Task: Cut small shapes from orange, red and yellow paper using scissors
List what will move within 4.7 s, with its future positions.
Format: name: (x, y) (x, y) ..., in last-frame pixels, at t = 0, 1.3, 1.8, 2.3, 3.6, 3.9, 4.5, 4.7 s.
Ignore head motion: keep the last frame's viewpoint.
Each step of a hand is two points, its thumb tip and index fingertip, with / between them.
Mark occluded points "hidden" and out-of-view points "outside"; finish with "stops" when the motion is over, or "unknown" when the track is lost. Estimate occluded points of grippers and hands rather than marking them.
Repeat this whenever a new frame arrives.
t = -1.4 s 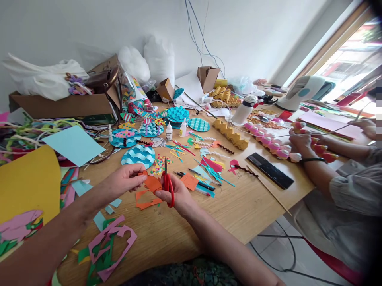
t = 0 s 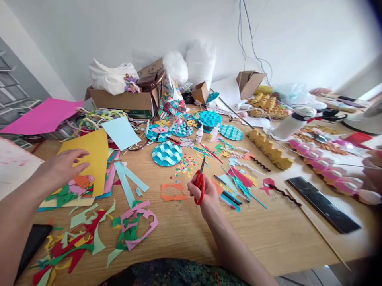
red-handled scissors: (201, 180) (196, 181) (185, 187) (178, 188) (217, 179) (227, 172) (199, 152) (198, 150)
orange paper offcut with fish-shaped hole: (173, 191) (131, 202) (136, 208) (140, 213) stops
orange paper rectangle with fish drawing: (217, 188) (217, 188) (217, 188) (217, 188) (213, 187) (212, 179) (178, 152) (176, 150)
left hand: (99, 162)/(98, 158) (126, 192)/(119, 197) unknown
right hand: (186, 184)/(192, 184) (185, 185)/(190, 185) (181, 192)/(185, 192) (178, 194)/(181, 193) (217, 184)/(217, 182) (213, 176)/(219, 173) (182, 159)/(192, 155) (181, 157)/(190, 154)

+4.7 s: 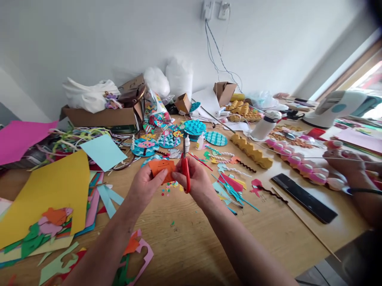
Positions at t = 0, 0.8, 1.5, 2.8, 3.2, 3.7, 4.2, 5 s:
red-handled scissors: (185, 165) (178, 163) (168, 184) (165, 188) (167, 188) stops
orange paper rectangle with fish drawing: (162, 170) (153, 164) (128, 159) (129, 161) (132, 162) (133, 162) (134, 163) (135, 164)
left hand: (169, 168)/(169, 167) (162, 163)/(163, 160) (144, 159)/(143, 160) (148, 160)/(144, 161) (149, 161)/(145, 162) (150, 160)/(145, 160) (150, 161)/(147, 163) (151, 162)/(148, 165)
right hand: (168, 175)/(178, 170) (161, 172)/(171, 165) (155, 180)/(166, 189) (151, 187)/(164, 195) (154, 187)/(165, 195) (152, 185)/(164, 194) (152, 186)/(165, 195) (156, 185)/(165, 194)

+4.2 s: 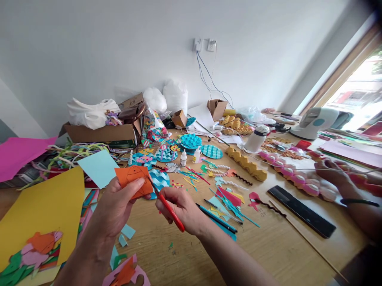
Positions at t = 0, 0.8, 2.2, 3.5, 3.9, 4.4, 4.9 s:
orange paper rectangle with fish drawing: (134, 180) (136, 181) (136, 181) (140, 184) (141, 183) (142, 186) (141, 187)

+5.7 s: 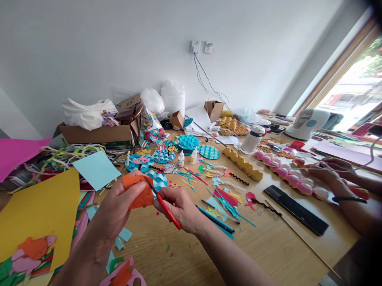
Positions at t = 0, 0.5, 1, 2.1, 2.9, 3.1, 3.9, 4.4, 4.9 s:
red-handled scissors: (163, 204) (163, 204) (162, 205) (171, 208) (183, 188) (178, 186) (208, 181) (189, 174) (185, 169)
orange paper rectangle with fish drawing: (139, 191) (139, 192) (138, 194) (127, 204) (150, 200) (156, 205) (191, 194) (163, 180) (157, 174)
left hand: (148, 182)/(150, 183) (149, 183)/(152, 183) (147, 183)/(149, 187) (139, 192)/(138, 205) (164, 196)/(155, 201) (168, 201)/(157, 206) outside/(148, 285) (168, 180)/(168, 180) (166, 174)/(166, 176)
right hand: (149, 205)/(163, 211) (147, 205)/(162, 210) (148, 205)/(163, 212) (156, 212)/(169, 218) (170, 210)/(175, 194) (164, 206)/(170, 192) (196, 188)/(200, 184) (172, 182)/(180, 176) (167, 176)/(176, 172)

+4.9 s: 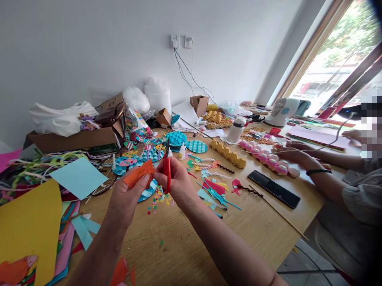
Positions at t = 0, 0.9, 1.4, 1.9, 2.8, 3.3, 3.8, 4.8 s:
red-handled scissors: (167, 166) (155, 200) (159, 202) (162, 202) (163, 202) (163, 203) (165, 204) (168, 205)
orange paper rectangle with fish drawing: (140, 175) (120, 172) (124, 175) (128, 176) (130, 176) (129, 176) (132, 176) (134, 176)
left hand: (149, 174)/(151, 175) (136, 170)/(136, 170) (140, 172)/(139, 169) (142, 173)/(140, 170) (144, 173)/(142, 170) (143, 174)/(142, 172) (146, 174)/(144, 174) (148, 175)/(146, 174)
right hand: (149, 176)/(159, 170) (141, 197)/(154, 206) (146, 199)/(161, 206) (147, 201)/(163, 208) (152, 202)/(166, 208) (154, 203)/(171, 208) (154, 206)/(169, 212) (155, 207)/(170, 213)

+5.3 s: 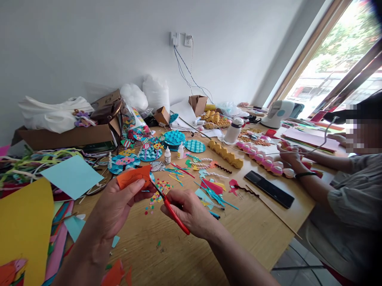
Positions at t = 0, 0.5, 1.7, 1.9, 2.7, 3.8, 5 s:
red-handled scissors: (169, 207) (171, 209) (171, 209) (172, 209) (174, 210) (175, 212) (179, 213)
orange paper rectangle with fish drawing: (134, 178) (137, 181) (149, 196) (150, 195) (148, 196) (144, 200) (146, 204)
left hand: (148, 178)/(147, 176) (145, 176)/(144, 177) (156, 181)/(155, 187) (157, 181)/(155, 189) (156, 182)/(153, 189) (158, 188)/(156, 190) (161, 192)/(159, 196)
right hand: (159, 208)/(173, 216) (163, 207)/(177, 213) (158, 209)/(169, 218) (159, 208)/(170, 218) (159, 207)/(173, 219) (164, 209)/(177, 219) (167, 214)/(181, 218)

